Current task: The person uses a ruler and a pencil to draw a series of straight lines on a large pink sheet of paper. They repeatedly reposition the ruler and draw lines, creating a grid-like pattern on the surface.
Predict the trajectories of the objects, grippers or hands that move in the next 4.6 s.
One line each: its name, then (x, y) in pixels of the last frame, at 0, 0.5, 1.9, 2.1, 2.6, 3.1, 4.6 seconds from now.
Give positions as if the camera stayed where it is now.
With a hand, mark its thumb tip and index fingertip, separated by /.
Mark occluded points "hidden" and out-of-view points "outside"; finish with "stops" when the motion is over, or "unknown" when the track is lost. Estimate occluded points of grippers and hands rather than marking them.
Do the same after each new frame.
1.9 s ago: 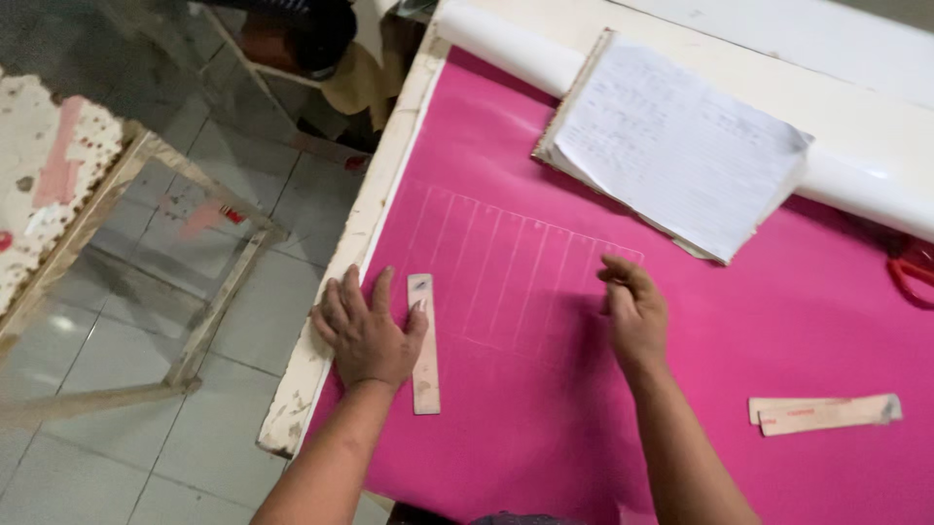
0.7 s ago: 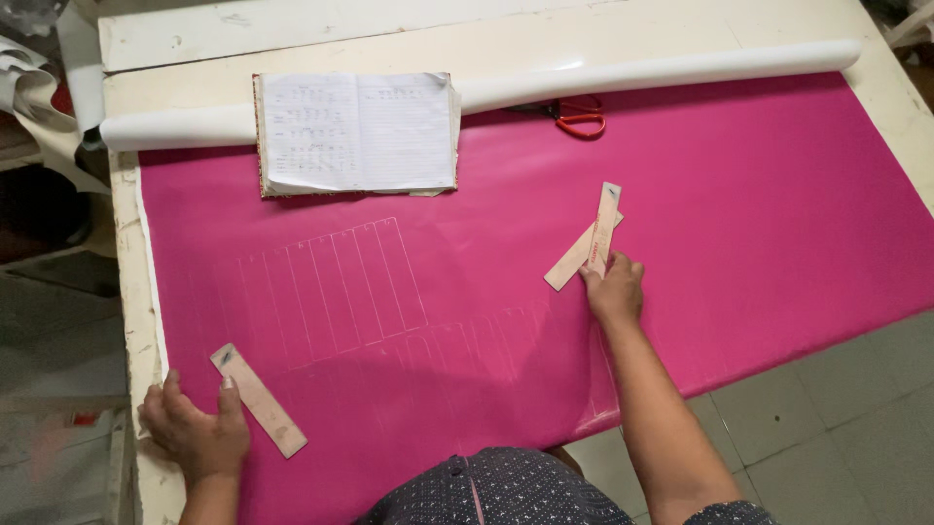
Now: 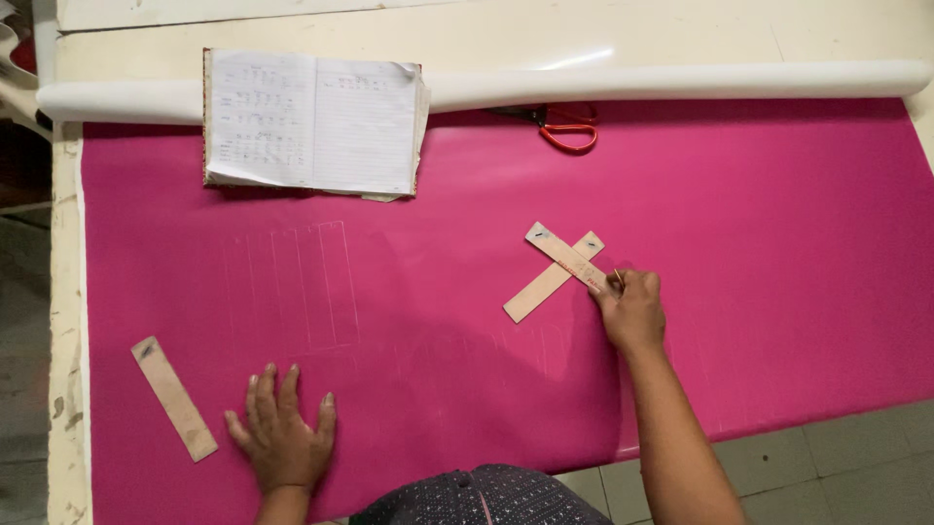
plain wooden ruler strip: (553, 277) (563, 273) (372, 279) stops
wooden ruler strip with red print: (571, 260) (625, 271) stops
thin marking pencil: (619, 279) hidden (406, 295) (410, 300) (413, 300) (412, 301) (413, 308)
left hand: (327, 401)/(289, 370) (343, 398)/(306, 365) (374, 306)/(368, 261) (375, 308)/(370, 264) (379, 313)/(372, 265) (378, 313)/(369, 264) (382, 316)/(378, 272)
right hand: (594, 290)/(616, 281) (571, 281)/(612, 280) (392, 305)/(404, 285) (399, 314)/(400, 280) (404, 323)/(402, 288) (404, 324)/(398, 284) (407, 344)/(396, 284)

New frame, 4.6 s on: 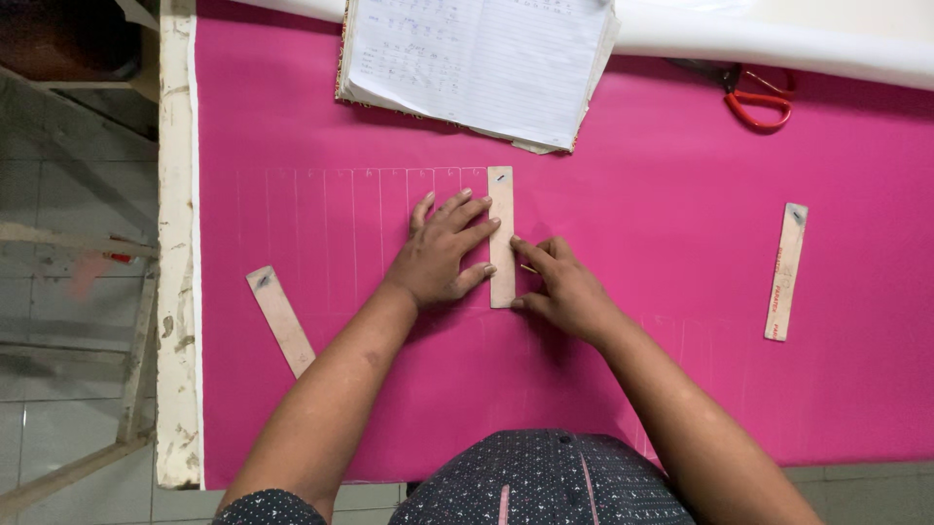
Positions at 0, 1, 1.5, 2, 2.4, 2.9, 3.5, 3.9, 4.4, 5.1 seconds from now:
plain wooden ruler strip: (502, 236) (501, 241) (501, 240) (500, 238) (498, 238) (500, 237) (500, 237) (552, 249) (548, 266) (527, 236)
thin marking pencil: (530, 268) (541, 169) (524, 159) (526, 157) (524, 239) (531, 311) (519, 309) (558, 288) (598, 266) (554, 262)
left hand: (492, 271)/(495, 222) (499, 281)/(497, 230) (496, 278)/(495, 226) (498, 278)/(493, 227) (496, 276)/(492, 226) (497, 275)/(493, 225) (497, 275)/(492, 223) (538, 325)/(544, 268) (512, 261)/(486, 202) (517, 271)/(517, 220)
right hand: (517, 305)/(513, 238) (539, 168)/(532, 166) (516, 154)/(511, 155) (521, 160)/(526, 157) (523, 242)/(524, 236) (534, 321)/(532, 311) (524, 310)/(521, 305) (550, 266)/(528, 229) (579, 290)/(595, 280) (531, 271)/(542, 252)

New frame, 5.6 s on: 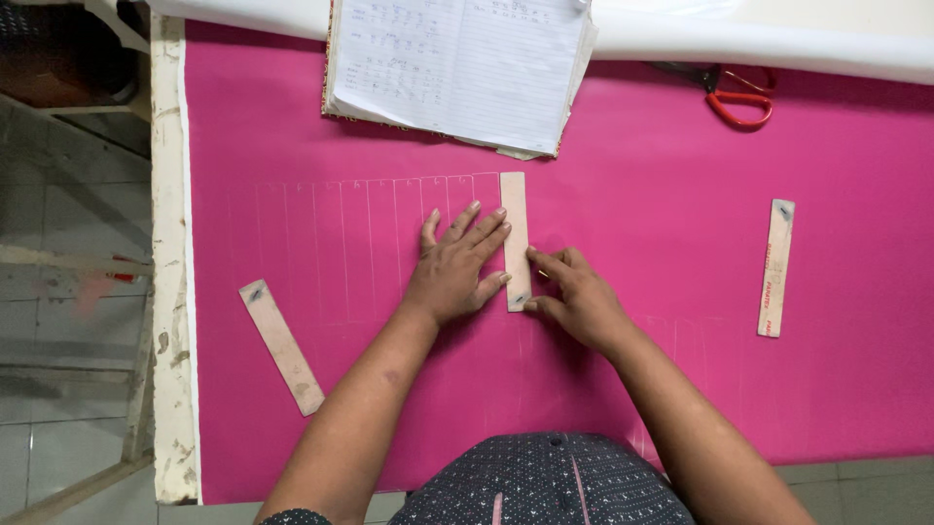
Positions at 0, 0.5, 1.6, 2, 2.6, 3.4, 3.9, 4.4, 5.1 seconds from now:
plain wooden ruler strip: (517, 241) (515, 242) (516, 244) (517, 245) (517, 246) (517, 244) (516, 242) (515, 242) (539, 243)
thin marking pencil: (543, 273) (543, 275) (543, 277) (549, 194) (532, 166) (548, 291) (549, 316) (565, 305) (569, 293)
left hand: (506, 278)/(506, 224) (507, 278)/(505, 227) (514, 298)/(514, 240) (515, 298)/(514, 243) (515, 298)/(514, 244) (516, 296)/(514, 241) (516, 295)/(512, 239) (507, 295)/(507, 228) (531, 292)/(529, 226)
right hand: (527, 307)/(529, 250) (531, 309)/(526, 249) (534, 311)/(529, 254) (550, 181)/(546, 181) (521, 163)/(519, 164) (547, 295)/(548, 288) (550, 324)/(549, 315) (568, 303)/(562, 303) (554, 316)/(557, 272)

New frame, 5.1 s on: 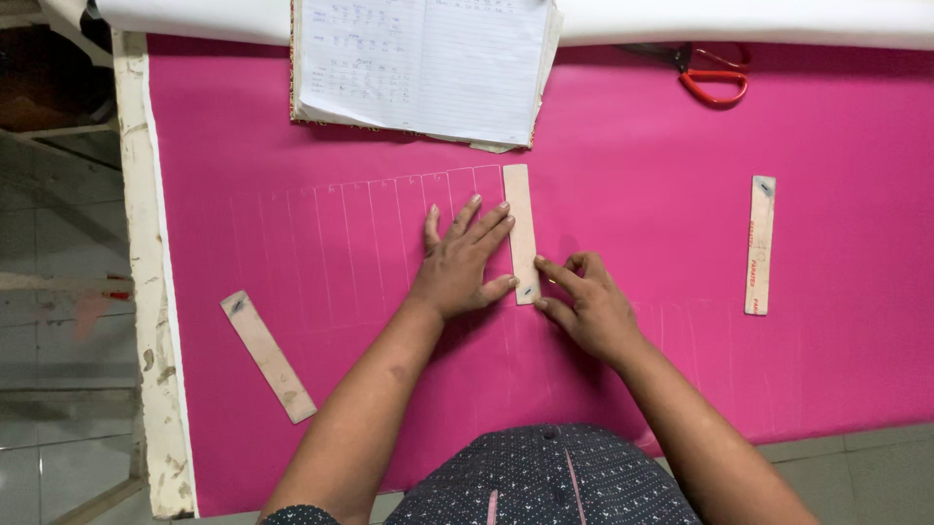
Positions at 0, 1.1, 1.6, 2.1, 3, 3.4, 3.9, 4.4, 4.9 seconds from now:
thin marking pencil: (553, 281) (554, 283) (556, 282) (585, 231) (532, 158) (530, 152) (544, 161) (559, 300) (544, 305)
left hand: (516, 283)/(510, 217) (518, 282)/(510, 219) (523, 289)/(513, 220) (525, 290)/(523, 235) stops
right hand: (540, 305)/(540, 261) (543, 306)/(539, 262) (546, 301)/(543, 261) (590, 210)/(580, 212) (522, 156)/(523, 157) (525, 155)/(529, 154) (537, 161)/(540, 158) (560, 304)/(559, 297) (547, 315)/(545, 306)

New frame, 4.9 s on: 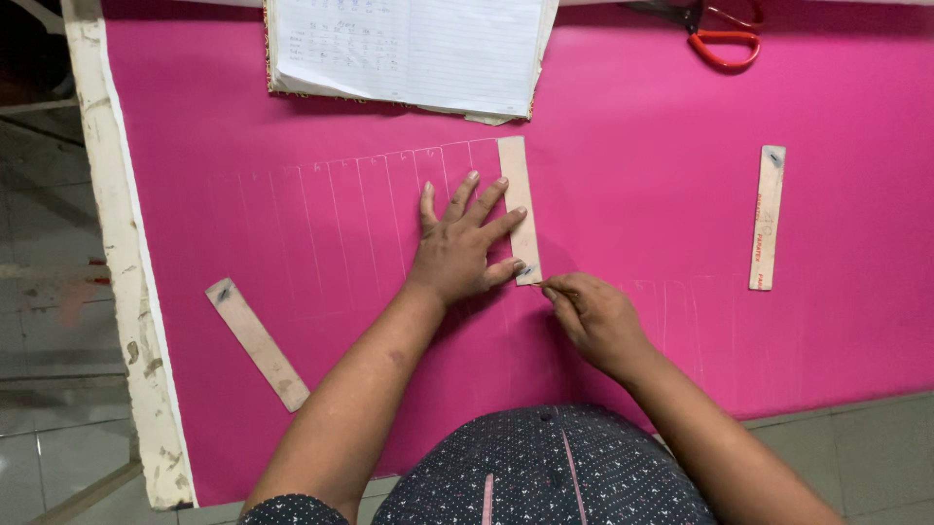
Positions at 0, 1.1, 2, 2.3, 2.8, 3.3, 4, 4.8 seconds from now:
plain wooden ruler strip: (520, 210) (545, 208) (546, 208) (545, 207) (547, 206) (555, 211) (546, 206) (545, 207)
thin marking pencil: (544, 284) (576, 256) (575, 257) (575, 259) (587, 224) (582, 177) (581, 223) (578, 237)
left hand: (521, 270)/(520, 213) (542, 258)/(533, 201) (543, 259)/(538, 206) (543, 253)/(539, 205) (549, 264)/(541, 205) (503, 228)/(498, 204) (542, 245)/(536, 191) (542, 248)/(534, 194)
right hand: (548, 295)/(546, 285) (565, 278)/(563, 234) (563, 284)/(563, 235) (570, 276)/(564, 234) (582, 234)/(577, 204) (589, 211)/(586, 176) (558, 230)/(571, 218) (564, 264)/(560, 211)

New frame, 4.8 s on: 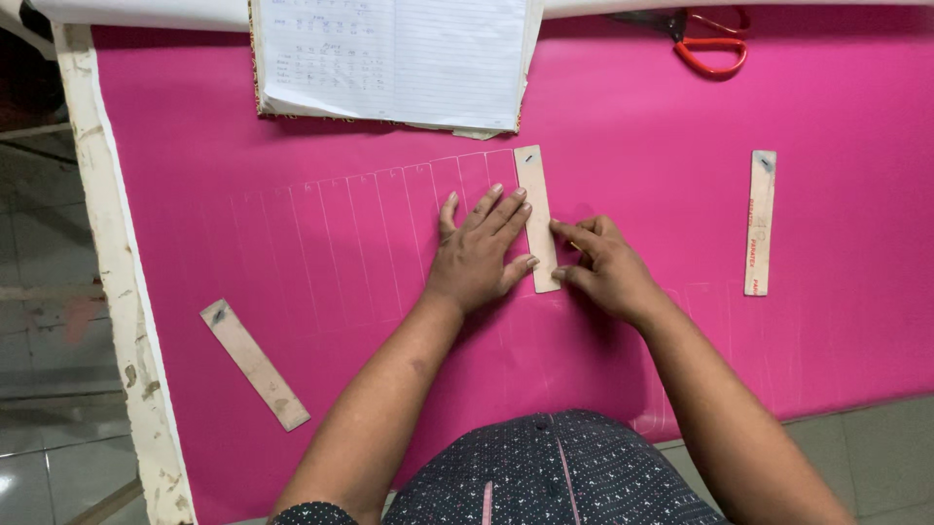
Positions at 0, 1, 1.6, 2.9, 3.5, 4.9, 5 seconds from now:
plain wooden ruler strip: (537, 219) (535, 220) (537, 219) (537, 222) (536, 220) (563, 218) (562, 217)
thin marking pencil: (571, 248) (572, 249) (573, 250) (553, 139) (569, 238) (588, 269) (587, 268)
left hand: (535, 260)/(526, 206) (536, 262)/(525, 209) (541, 274)/(533, 214) (543, 277)/(533, 216) (543, 274)/(533, 212) (557, 267)/(546, 201) (555, 268)/(545, 202)
right hand: (558, 275)/(552, 222) (558, 279)/(551, 223) (558, 279)/(550, 225) (543, 133)/(545, 137) (569, 243)/(573, 237) (577, 292)/(578, 245) (577, 292)/(577, 246)

